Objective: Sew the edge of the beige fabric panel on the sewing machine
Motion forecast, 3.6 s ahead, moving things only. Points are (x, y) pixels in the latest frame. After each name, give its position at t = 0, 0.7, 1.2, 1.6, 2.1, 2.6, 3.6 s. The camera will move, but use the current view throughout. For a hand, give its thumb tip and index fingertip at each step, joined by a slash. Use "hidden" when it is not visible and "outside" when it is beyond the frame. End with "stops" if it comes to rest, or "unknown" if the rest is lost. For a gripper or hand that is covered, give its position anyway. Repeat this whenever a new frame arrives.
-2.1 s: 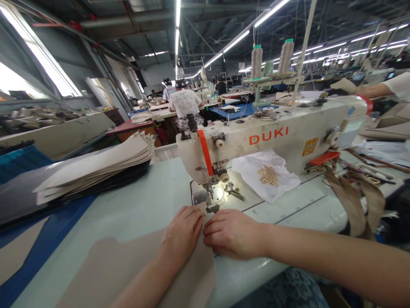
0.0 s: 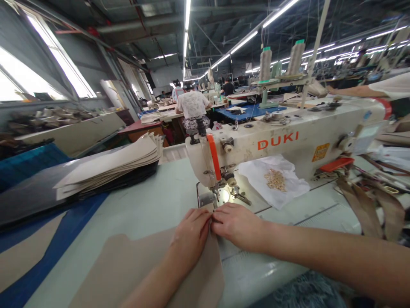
beige fabric panel: (154, 275) (170, 240) (172, 239) (169, 242) (166, 246) (162, 246) (169, 246)
left hand: (208, 219)/(215, 219) (217, 202)/(220, 205) (217, 202)/(218, 202) (215, 202)/(218, 202) (215, 204)/(219, 203) (216, 203)/(219, 204) (215, 201)/(218, 201)
right hand: (215, 233)/(216, 230) (221, 215)/(223, 213) (221, 213)/(223, 212) (220, 213)/(222, 211) (222, 218)/(222, 217) (222, 216)/(223, 216) (221, 213)/(222, 215)

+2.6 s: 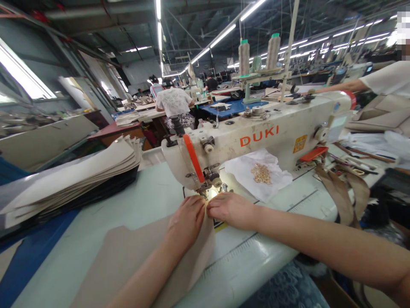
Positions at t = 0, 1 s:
beige fabric panel: (147, 262) (155, 260)

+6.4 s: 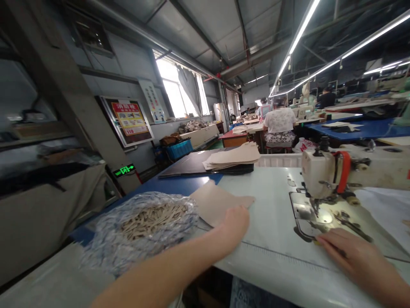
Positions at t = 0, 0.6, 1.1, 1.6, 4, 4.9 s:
beige fabric panel: (217, 204) (274, 250) (276, 248) hidden (273, 220) (255, 223)
small beige fabric strip: hidden hidden hidden (147, 203) hidden (314, 215)
left hand: (246, 220)/(245, 210) (263, 256)/(262, 255) (163, 222)/(159, 225) (147, 205)/(149, 200) (307, 212)/(303, 214) (313, 217)/(313, 220)
right hand: (319, 242)/(315, 242) (304, 252)/(291, 233) (315, 251)/(298, 232) unknown

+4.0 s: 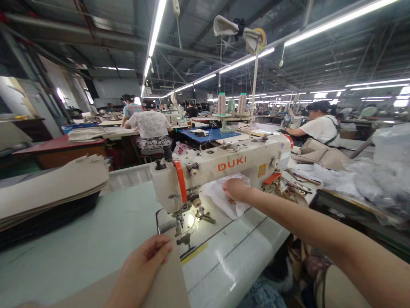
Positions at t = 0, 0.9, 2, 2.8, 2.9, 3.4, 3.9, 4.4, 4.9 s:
beige fabric panel: (128, 295) outside stops
small beige fabric strip: hidden (177, 245) (177, 246) (169, 248) (168, 248) (169, 254) (170, 251) (168, 249) (171, 245)
small gold metal ring: hidden (185, 242) (182, 242) (173, 246) (172, 246) (169, 252) (170, 250) (170, 248) (170, 245)
left hand: (172, 244)/(171, 246) (176, 248)/(179, 248) (176, 250)/(176, 251) (168, 241)/(170, 243) (168, 242)/(170, 243) (174, 251)/(173, 243) (167, 253)/(174, 250) (167, 250)/(170, 248) (170, 247)/(170, 247)
right hand: (227, 193)/(226, 194) (184, 243)/(187, 239) (182, 244)/(181, 244) (172, 249)/(177, 244) (172, 249)/(177, 244) (170, 254)/(177, 249) (171, 260)/(174, 249) (176, 256)/(171, 255) (176, 245)/(177, 250)

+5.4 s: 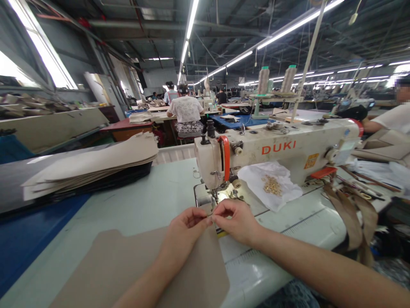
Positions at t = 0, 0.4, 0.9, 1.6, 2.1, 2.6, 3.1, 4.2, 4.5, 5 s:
beige fabric panel: (145, 271) (145, 271) (145, 271) (141, 279) (146, 289) (144, 288) (148, 286) (150, 287) (146, 286) (148, 282)
left hand: (213, 221)/(206, 219) (211, 222)/(205, 221) (212, 221)/(211, 224) (202, 222)/(204, 205) (204, 235)/(204, 216) (209, 223)/(211, 227) (208, 221)/(210, 228) (209, 222)/(211, 227) (210, 222)/(211, 230) (212, 221)/(215, 226)
right hand: (214, 219)/(216, 221) (211, 220)/(214, 214) (212, 222)/(214, 221) (221, 218)/(220, 221) (212, 224)/(214, 227) (207, 222)/(214, 225) (220, 223)/(219, 226) (218, 249)/(220, 248) (219, 250)/(221, 252) (219, 250)/(220, 252)

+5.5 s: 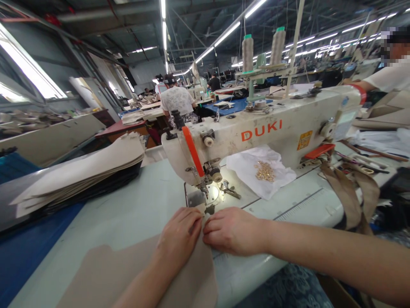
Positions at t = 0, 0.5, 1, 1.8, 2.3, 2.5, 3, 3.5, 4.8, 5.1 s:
beige fabric panel: (141, 281) (142, 282) (139, 288) (145, 277) (154, 250) (154, 246) (153, 247) (155, 253) (152, 250) (151, 250)
left hand: (200, 218)/(203, 221) (200, 217)/(204, 222) (200, 217)/(204, 222) (203, 214)/(209, 214) (204, 202)/(209, 201) (203, 200)/(208, 199) stops
right hand: (208, 245)/(211, 246) (209, 246)/(210, 246) (207, 237)/(210, 232) (212, 225)/(214, 223) (211, 212)/(213, 211) (211, 211)/(213, 210) (211, 210)/(212, 209) (211, 210)/(212, 209) (210, 212)/(211, 213) (209, 212)/(211, 212)

